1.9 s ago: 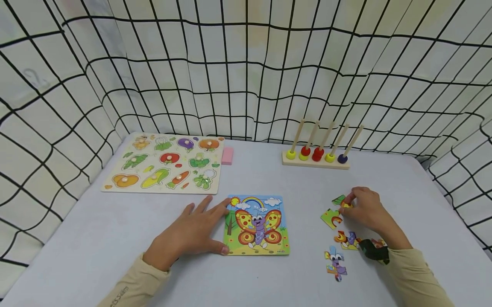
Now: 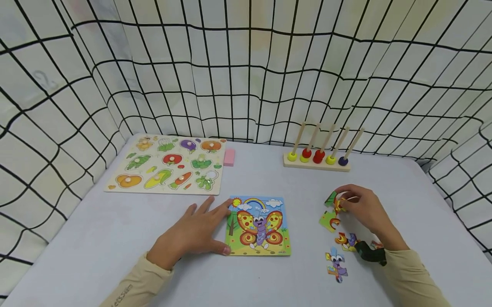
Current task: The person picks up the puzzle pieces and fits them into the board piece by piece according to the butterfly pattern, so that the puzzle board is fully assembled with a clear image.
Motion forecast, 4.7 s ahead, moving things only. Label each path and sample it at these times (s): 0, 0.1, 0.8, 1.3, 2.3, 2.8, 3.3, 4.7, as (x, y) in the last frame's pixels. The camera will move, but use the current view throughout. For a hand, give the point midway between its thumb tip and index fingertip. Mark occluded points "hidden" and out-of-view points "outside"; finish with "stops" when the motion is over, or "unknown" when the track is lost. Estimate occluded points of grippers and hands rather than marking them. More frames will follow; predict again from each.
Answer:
puzzle piece with green tree and wing: (334, 203) (332, 203) (305, 201) (284, 208) (245, 219) (240, 221) stops
right hand: (327, 196) (325, 196) (298, 196) (276, 203) (244, 212) (235, 214) stops

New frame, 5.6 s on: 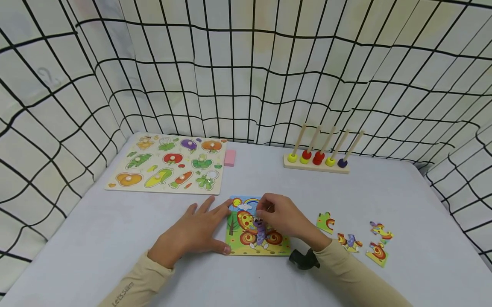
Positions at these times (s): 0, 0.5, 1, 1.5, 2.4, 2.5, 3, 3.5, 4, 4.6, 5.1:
right hand: (248, 212) (266, 210) (284, 207) (302, 206) (324, 215) (325, 219) (324, 232) (321, 256) (318, 266) stops

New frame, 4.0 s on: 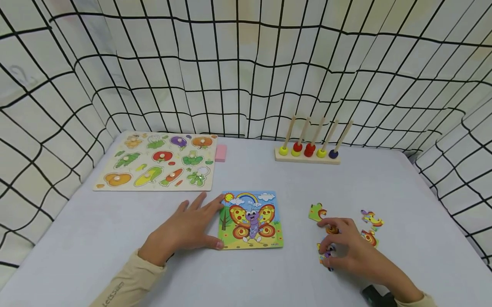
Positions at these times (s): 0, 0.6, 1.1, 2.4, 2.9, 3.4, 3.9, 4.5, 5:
puzzle piece with purple butterfly face: (327, 254) (327, 254) (327, 253) (317, 240) (305, 233) (290, 229) (275, 221) (258, 217) (253, 215)
right hand: (311, 257) (311, 259) (310, 259) (305, 229) (293, 222) (279, 218) (266, 211) (254, 207) (248, 206)

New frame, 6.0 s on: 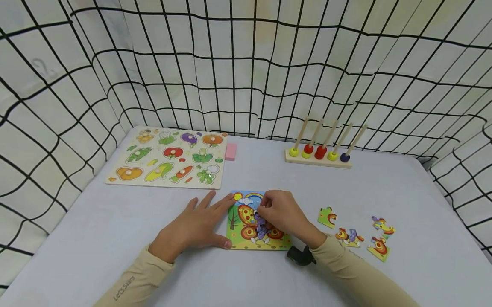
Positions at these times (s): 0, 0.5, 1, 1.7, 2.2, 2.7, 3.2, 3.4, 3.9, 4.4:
right hand: (250, 210) (250, 210) (251, 210) (274, 208) (304, 203) (335, 196) (355, 199) (360, 202) (367, 207) (364, 212)

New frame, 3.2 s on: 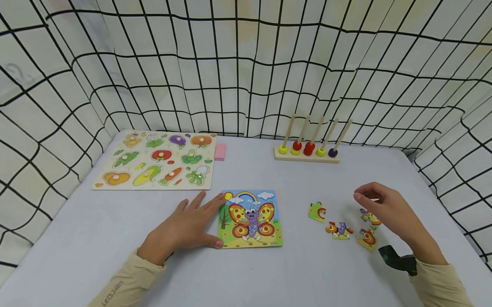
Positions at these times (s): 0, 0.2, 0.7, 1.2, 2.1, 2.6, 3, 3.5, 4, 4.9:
right hand: (343, 194) (347, 196) (355, 200) (352, 205) (349, 211) (350, 212) (349, 212) (348, 211) (351, 211) (361, 204)

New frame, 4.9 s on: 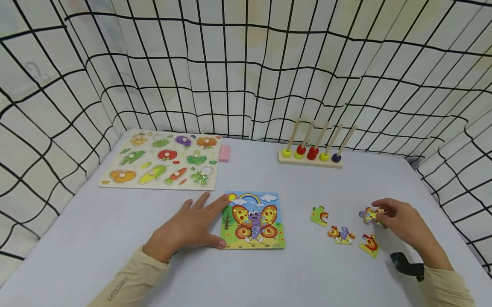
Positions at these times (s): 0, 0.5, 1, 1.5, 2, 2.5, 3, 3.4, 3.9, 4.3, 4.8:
puzzle piece with yellow spotted wing: (372, 215) (353, 210) (333, 211) (315, 211) (298, 210) (282, 210) (271, 213) stops
right hand: (363, 209) (344, 207) (324, 206) (306, 205) (290, 205) (275, 205) (263, 207) (260, 208) stops

